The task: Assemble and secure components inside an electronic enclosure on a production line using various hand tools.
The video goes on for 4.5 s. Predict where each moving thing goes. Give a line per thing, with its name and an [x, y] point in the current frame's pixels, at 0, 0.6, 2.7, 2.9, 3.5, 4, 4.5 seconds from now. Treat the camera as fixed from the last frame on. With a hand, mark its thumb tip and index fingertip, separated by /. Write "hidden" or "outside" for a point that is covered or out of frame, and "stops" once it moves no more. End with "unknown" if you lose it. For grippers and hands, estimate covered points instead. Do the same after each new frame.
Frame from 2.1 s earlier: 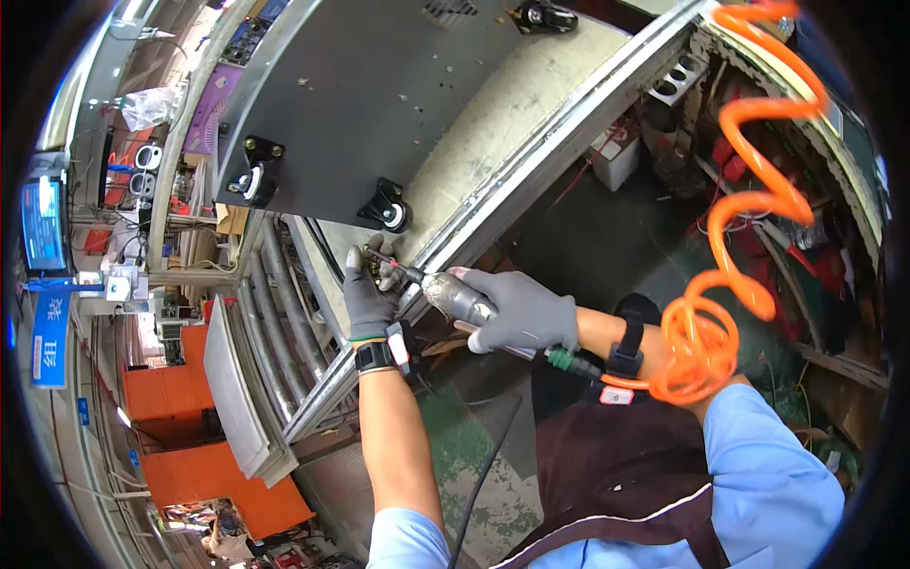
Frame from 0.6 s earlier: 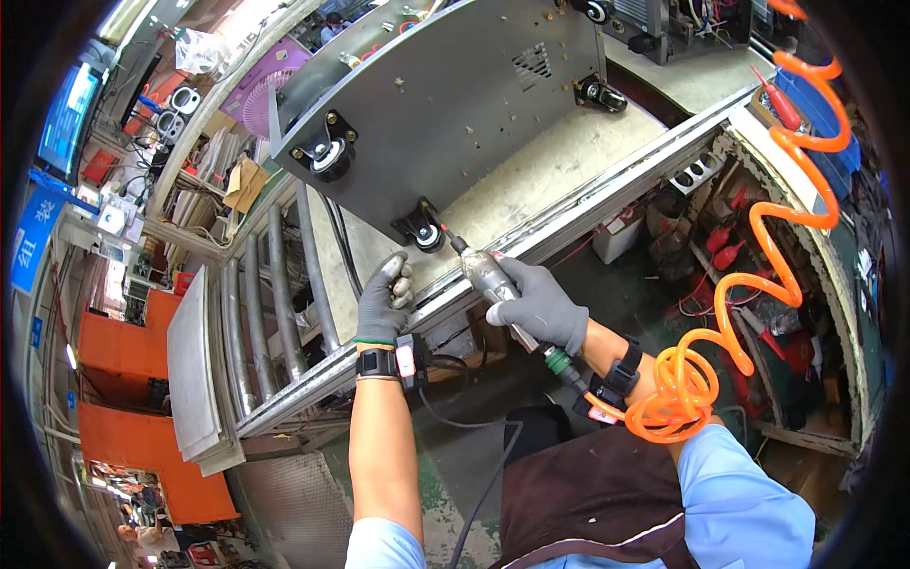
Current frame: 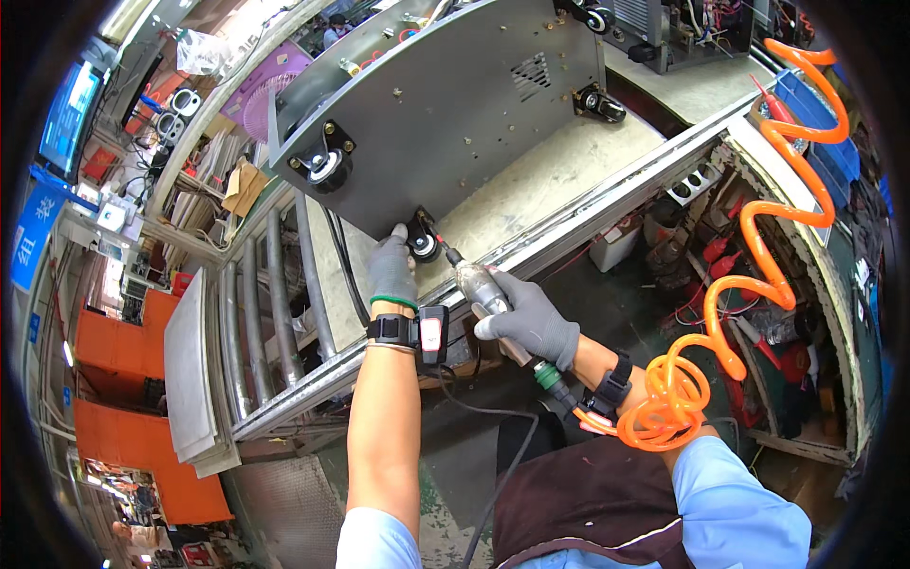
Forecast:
silver pneumatic screwdriver: [491, 299] [493, 305] [484, 321] [487, 324] [469, 315] [460, 317] [475, 330]
orange coiled air hose: [732, 306] [739, 276] [764, 210] [744, 213] [705, 213] [744, 223] [777, 206]
left hand: [401, 221]/[407, 236] [405, 225]/[410, 227] [387, 245]/[401, 249] [388, 247]/[402, 251] [391, 261]/[401, 253] [393, 255]/[400, 254] [386, 252]/[397, 253]
right hand: [481, 330]/[481, 273] [483, 333]/[489, 274] [489, 361]/[474, 293] [489, 360]/[476, 294] [464, 346]/[464, 291] [451, 339]/[449, 289] [472, 359]/[462, 298]

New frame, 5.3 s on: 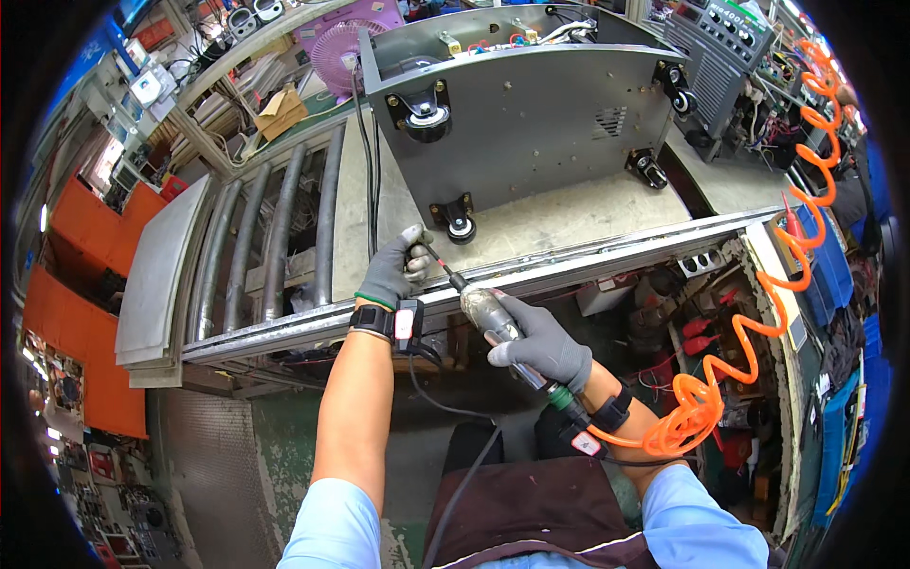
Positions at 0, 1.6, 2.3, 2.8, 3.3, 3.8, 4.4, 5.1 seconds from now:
silver pneumatic screwdriver: [496, 324] [478, 327] [679, 448] [827, 416] [845, 395] hidden hidden hidden
orange coiled air hose: [768, 292] [721, 263] [860, 315] hidden [843, 216] [841, 129] stops
gray chassis with casters and red connector: [515, 117] [515, 117] [515, 117] [515, 117] [515, 117] [500, 97] [493, 104] [450, 122]
beige pallet board: [529, 228] [529, 228] [529, 228] [529, 228] [529, 228] [525, 229] [522, 252] [482, 272]
left hand: [416, 225]/[426, 236] [402, 285]/[408, 287] [501, 363]/[514, 365] [748, 297]/[743, 294] [801, 255]/[799, 254] [511, 78]/[500, 72] [412, 89]/[403, 112] [369, 128]/[360, 134]
right hand: [496, 356]/[493, 295] [462, 344]/[468, 303] [683, 451]/[656, 435] [827, 410]/[811, 399] [846, 390]/[840, 379] [819, 353]/[835, 348] [863, 299]/[868, 297] [752, 73]/[766, 68]

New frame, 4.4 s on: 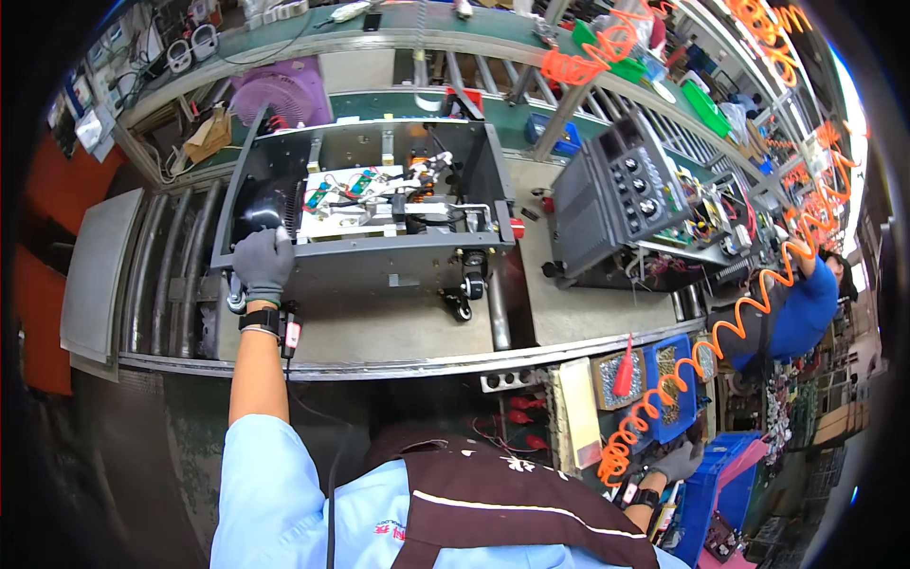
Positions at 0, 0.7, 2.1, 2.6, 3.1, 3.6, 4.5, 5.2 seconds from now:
gray chassis with casters and red connector: [367, 211] [329, 218] [290, 222] [256, 239] [265, 225] [358, 218] stops
open welder chassis with green circuit board: [654, 213] [659, 215] [640, 216] [603, 213] [600, 213] [600, 215] [553, 206] [579, 217]
beige pallet board: [377, 324] [345, 325] [281, 315] [245, 317] [292, 311] hidden hidden [304, 321]
beige pallet board: [597, 306] [600, 299] [571, 300] [551, 299] [525, 296] [577, 312] [526, 316] [512, 310]
left hand: [283, 229]/[275, 246] [254, 242]/[248, 247] [301, 259]/[293, 274] [294, 266]/[288, 278] [251, 265]/[245, 268] [530, 196]/[525, 163] [544, 161]/[521, 149] [613, 282]/[617, 289]
right hand: [690, 444]/[701, 441] [666, 211]/[690, 208] [653, 199]/[663, 201] [629, 196]/[637, 198] [568, 195]/[577, 183] [537, 218]/[552, 216] [623, 485]/[634, 484] [631, 375]/[623, 364]

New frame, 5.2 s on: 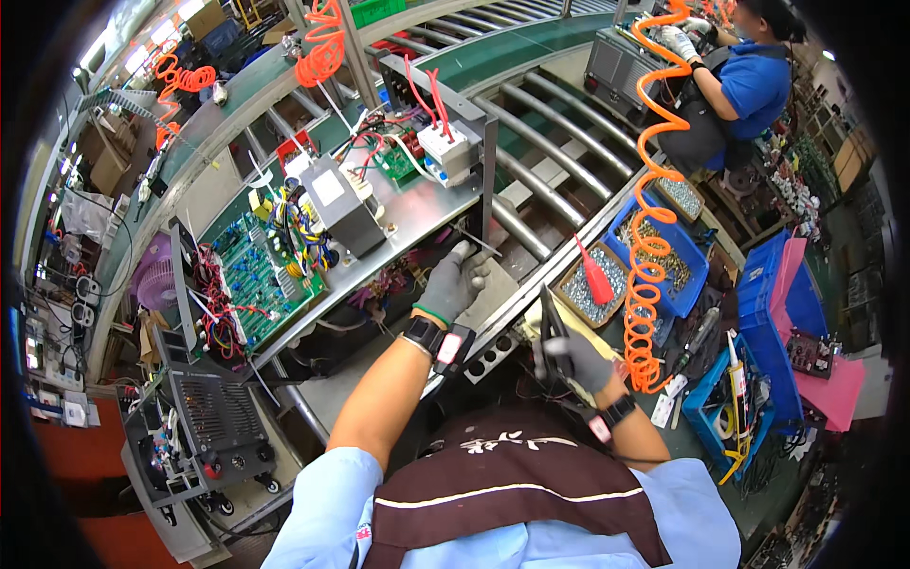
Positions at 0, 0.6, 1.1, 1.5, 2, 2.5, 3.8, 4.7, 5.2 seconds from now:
black-handled cutting pliers: [552, 330] [492, 252] [483, 294] [420, 360] [426, 322] [419, 318] [419, 316] [322, 357] [291, 359]
bunch of white zip tie tails: [478, 240] [430, 322] [395, 383] [373, 421] [409, 336] [409, 336] hidden hidden [259, 382]
left hand: [463, 246]/[474, 249] [461, 241]/[468, 239] [433, 303]/[439, 308] [358, 407]/[371, 403] [393, 317]/[408, 316] [393, 316]/[407, 325] [399, 326]/[404, 330] [273, 388]/[288, 392] [274, 370]/[284, 375]
right hand: [550, 350]/[539, 333] [479, 274]/[502, 240] [479, 321]/[488, 295] [430, 385]/[433, 349] [441, 341]/[441, 304] [435, 327]/[428, 301] [441, 321]/[427, 302] [341, 383]/[327, 336] [318, 361]/[298, 330]

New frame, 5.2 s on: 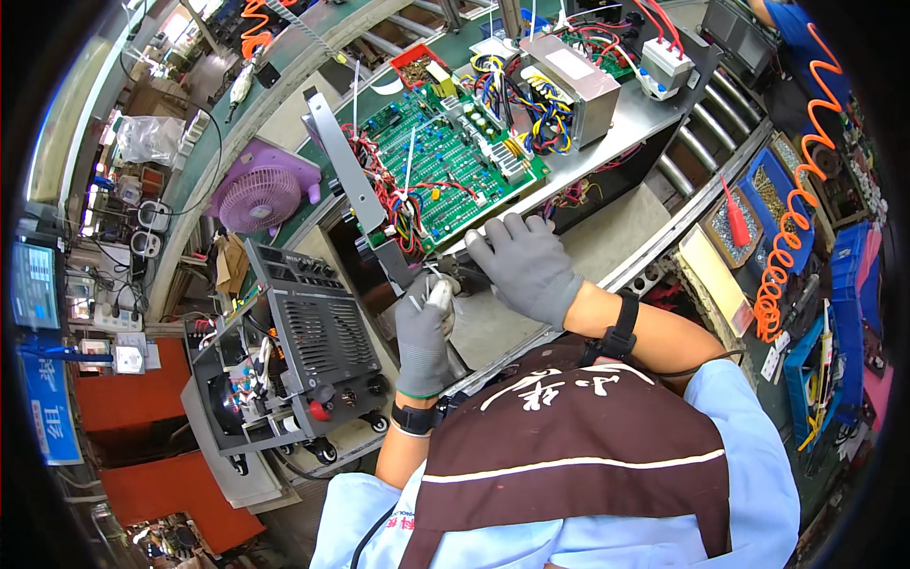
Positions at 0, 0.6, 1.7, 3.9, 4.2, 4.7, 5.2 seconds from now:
black-handled cutting pliers: [462, 270] [486, 264] [447, 218] [400, 180] [417, 180] [400, 143] [380, 122]
bunch of white zip tie tails: [419, 299] [393, 297] [391, 172] [378, 169] [381, 151] [343, 81] [371, 99]
left hand: [443, 282]/[455, 289] [398, 327]/[405, 322] [367, 178]/[374, 160] [350, 178]/[342, 163] [377, 163]/[361, 158] [341, 80]/[325, 84] [376, 111]/[355, 111]
right hand: [495, 274]/[478, 234] [522, 269]/[503, 239] [488, 243]/[465, 169] [446, 201]/[439, 166] [451, 195]/[451, 168] [440, 154]/[434, 128] [413, 152]/[411, 129]

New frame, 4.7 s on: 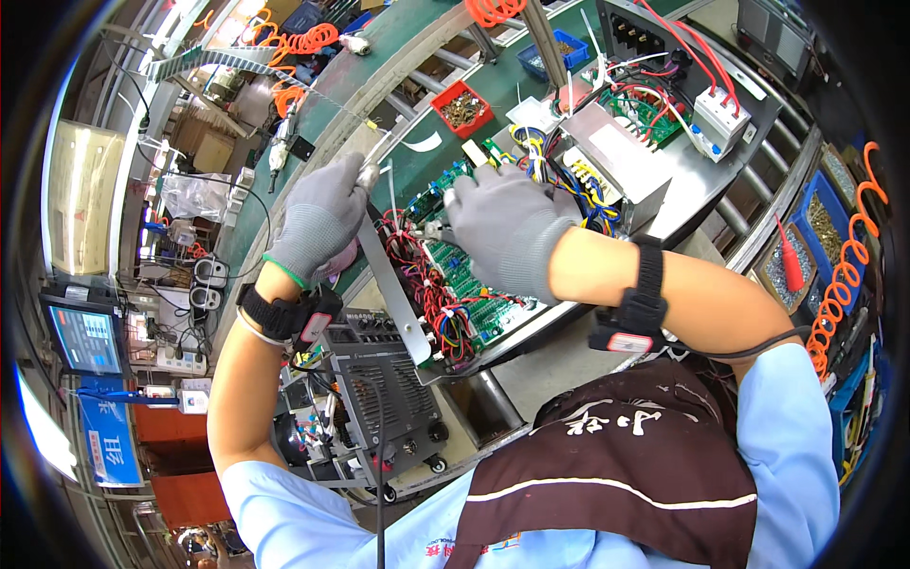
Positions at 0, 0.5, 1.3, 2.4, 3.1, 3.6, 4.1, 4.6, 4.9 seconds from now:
black-handled cutting pliers: [446, 233] [424, 205] [467, 193] [623, 161] [572, 139] [625, 107] [618, 106] [607, 113] [671, 84]
bunch of white zip tie tails: [378, 168] [413, 177] [430, 143] [462, 118] [506, 63] [589, 84] [565, 85] [569, 73] [603, 44]
left hand: [375, 169]/[360, 171] [419, 193]/[398, 188] [420, 167]/[408, 175] [449, 146]/[446, 148] [513, 97]/[512, 113] [575, 104]/[564, 99] [549, 98]/[539, 103] [556, 89]/[542, 95] [578, 63]/[575, 63]
right hand: [488, 244]/[480, 214] [461, 238]/[458, 209] [496, 215]/[487, 189] [653, 193]/[620, 123] [632, 162]/[600, 127] [666, 119]/[627, 85] [657, 118]/[614, 85] [654, 123]/[608, 95] [701, 90]/[664, 56]

